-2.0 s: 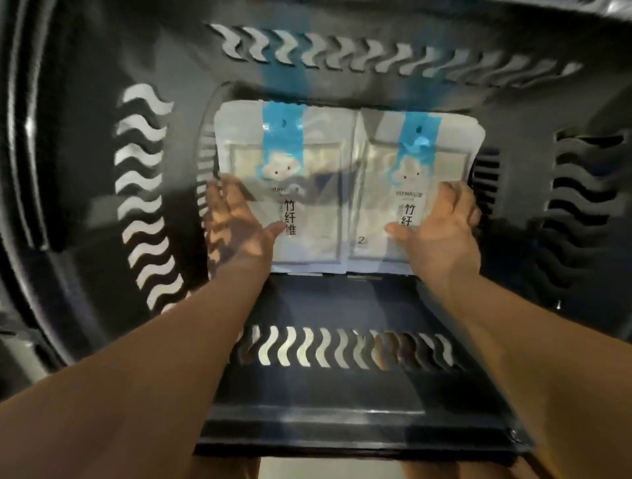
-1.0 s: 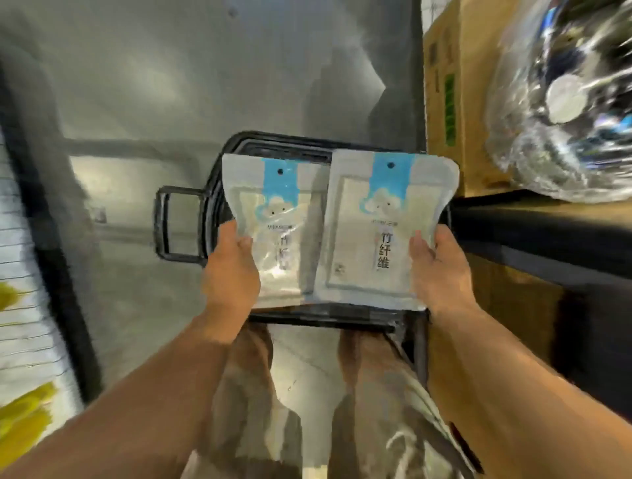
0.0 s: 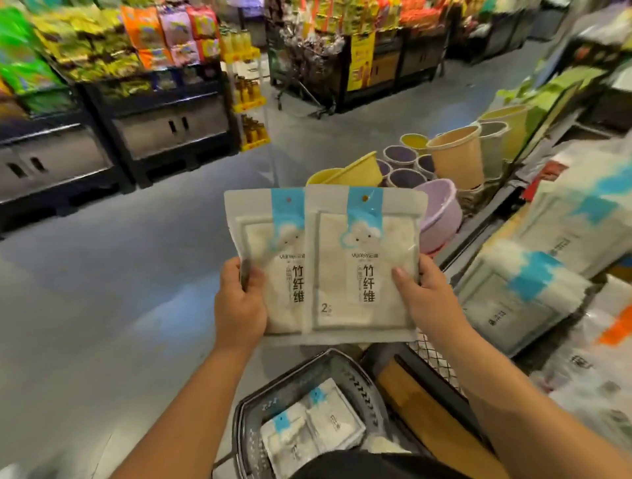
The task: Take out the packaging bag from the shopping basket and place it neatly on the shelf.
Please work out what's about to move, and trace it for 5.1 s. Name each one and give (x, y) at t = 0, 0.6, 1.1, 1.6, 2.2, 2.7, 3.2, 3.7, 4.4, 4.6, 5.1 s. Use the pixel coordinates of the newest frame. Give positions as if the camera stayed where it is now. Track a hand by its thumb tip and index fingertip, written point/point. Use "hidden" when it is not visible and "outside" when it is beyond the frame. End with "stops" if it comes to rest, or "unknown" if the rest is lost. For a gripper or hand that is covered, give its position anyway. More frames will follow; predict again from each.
white and blue cloth packet: (275, 265) (463, 215) (495, 260) (468, 290) (494, 299) (494, 299) (494, 299) hidden hidden hidden hidden
white and blue cloth packet: (363, 265) (527, 241) (508, 302) (492, 314) stops
left hand: (259, 264)/(256, 262) (474, 216)/(477, 207) (450, 267)/(446, 264) (433, 276)/(424, 261) (433, 276)/(425, 262) (432, 277)/(424, 262) (433, 277)/(426, 266) (409, 290)/(393, 285) (248, 407)/(225, 393) (249, 431)/(226, 418) (283, 447)/(265, 445)
right hand: (395, 266)/(394, 256) (559, 253)/(568, 242) (529, 312)/(535, 300) (510, 325)/(513, 328) (481, 348)/(478, 346) (457, 336)/(459, 327) (464, 337)/(463, 334) (489, 319)/(490, 307) (341, 352)/(338, 324) (326, 375)/(318, 346) (333, 404)/(328, 378)

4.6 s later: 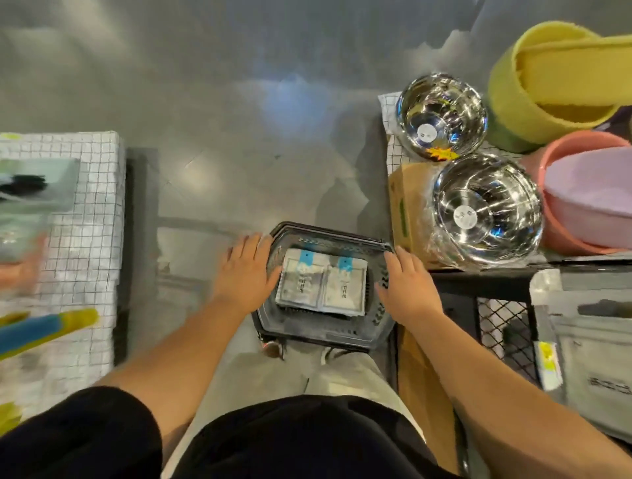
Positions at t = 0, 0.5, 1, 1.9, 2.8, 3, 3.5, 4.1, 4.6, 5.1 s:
white and blue cloth packet: (302, 279) (302, 279) (302, 279) (294, 283) (281, 185) (297, 136) outside outside (620, 342) (601, 366)
white and blue cloth packet: (345, 285) (345, 285) (345, 285) (350, 287) (408, 202) (446, 184) outside outside (618, 379) (561, 374)
left hand: (278, 266)/(265, 238) (296, 284)/(284, 270) (299, 285)/(285, 269) (285, 286)/(282, 292) (254, 197)/(249, 211) (267, 147)/(263, 158) outside outside (615, 289)/(582, 276) (604, 285)/(570, 272)
right hand: (379, 280)/(392, 247) (357, 289)/(368, 267) (341, 297)/(360, 282) (354, 295)/(357, 293) (404, 237)/(442, 222) (475, 229)/(500, 212) outside outside (630, 416)/outside (598, 415)/(547, 414)

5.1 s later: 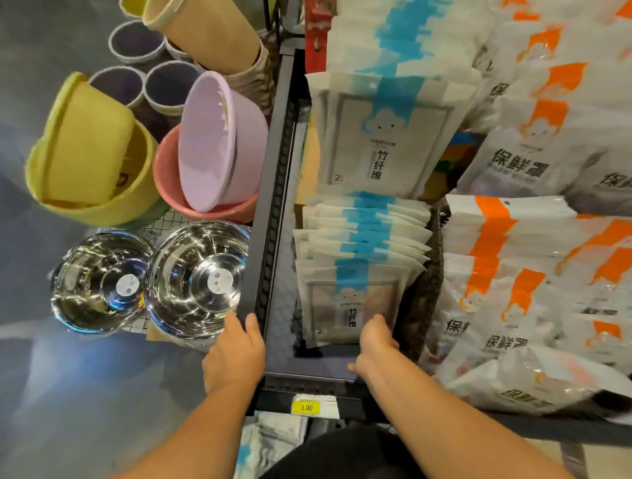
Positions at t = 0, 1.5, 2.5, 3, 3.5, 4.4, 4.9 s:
white and blue cloth packet: (351, 304) (352, 263) stops
white and blue cloth packet: (264, 463) (264, 463) (264, 463) (264, 463) (264, 463) outside outside
white and blue cloth packet: (276, 435) (276, 435) (276, 435) (276, 435) (276, 435) (258, 443) outside
left hand: (248, 315)/(237, 328) (227, 376)/(204, 363) outside outside (268, 473)/outside outside outside
right hand: (377, 314)/(381, 339) (300, 330)/(299, 305) outside (271, 434)/(255, 421) (286, 418)/(272, 401) (273, 410)/(273, 409) outside

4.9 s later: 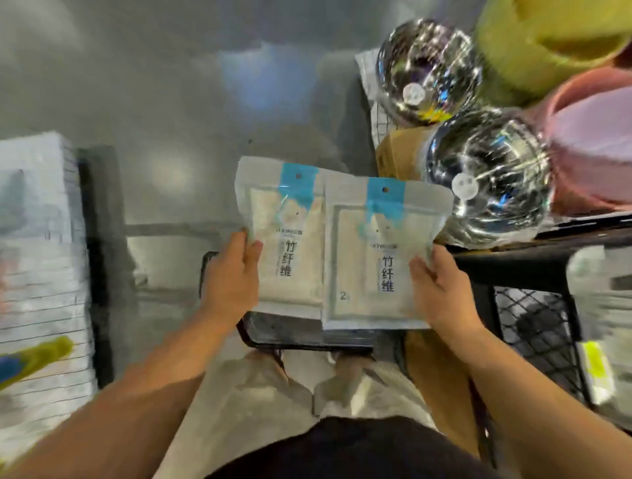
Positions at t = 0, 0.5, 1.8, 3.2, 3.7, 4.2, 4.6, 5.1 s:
white and blue cloth packet: (284, 237) (360, 76) outside outside outside outside hidden hidden
white and blue cloth packet: (380, 252) outside outside outside outside outside stops
left hand: (254, 243)/(252, 248) (298, 83)/(291, 91) outside outside outside outside (556, 247)/(547, 204) (257, 236)/(238, 188)
right hand: (413, 259)/(409, 255) outside outside (620, 396)/(571, 364) (612, 366)/(614, 353) outside outside (435, 247)/(457, 208)

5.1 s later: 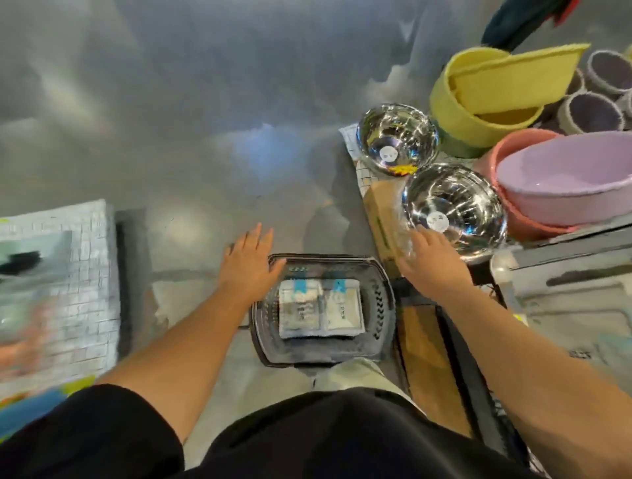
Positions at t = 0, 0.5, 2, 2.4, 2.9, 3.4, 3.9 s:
white and blue cloth packet: (300, 308) (300, 308) (295, 306) (300, 298) (269, 217) (483, 133) outside
white and blue cloth packet: (343, 307) (343, 307) (342, 310) (353, 296) (370, 227) (613, 224) outside
left hand: (282, 256)/(268, 227) (280, 307)/(269, 285) (286, 310)/(282, 310) (291, 302)/(286, 303) (255, 232)/(251, 228) (453, 153)/(463, 127) outside
right hand: (400, 256)/(412, 231) (355, 299)/(357, 276) (353, 305)/(353, 308) (371, 286)/(370, 291) (406, 223)/(404, 227) outside outside

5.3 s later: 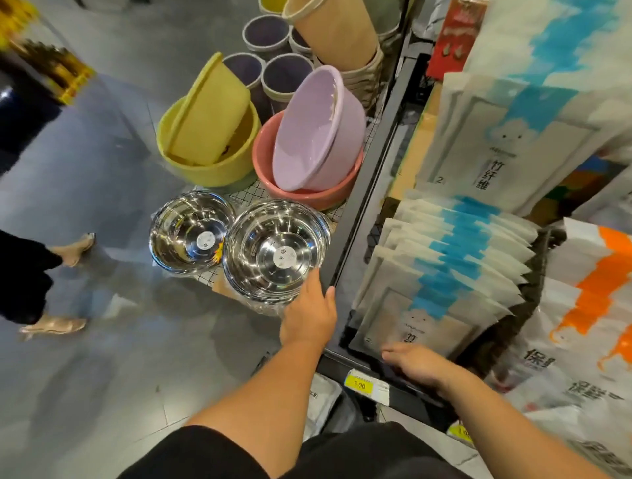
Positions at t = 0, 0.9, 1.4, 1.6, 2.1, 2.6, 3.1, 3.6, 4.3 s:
white and blue cloth packet: (420, 321) (421, 299) (421, 299) (421, 299) (421, 299) hidden hidden hidden hidden
white and blue cloth packet: (280, 439) (280, 439) (280, 439) (280, 439) (280, 439) (280, 439) (280, 439) (279, 440) outside
white and blue cloth packet: (322, 400) (322, 400) (322, 400) (322, 400) (322, 400) (322, 400) (322, 400) (304, 389) (273, 443)
left hand: (331, 287)/(315, 267) (331, 287)/(315, 267) (286, 363)/(275, 330) (226, 421)/(206, 391) outside outside (279, 443)/(261, 446) (283, 451)/(273, 466) outside
right hand: (385, 352)/(384, 352) (381, 350)/(381, 338) (356, 332)/(362, 321) (315, 347)/(326, 318) (236, 427)/(230, 389) (291, 411)/(280, 391) (312, 399)/(304, 375) (317, 389)/(318, 374) (289, 417)/(287, 417)

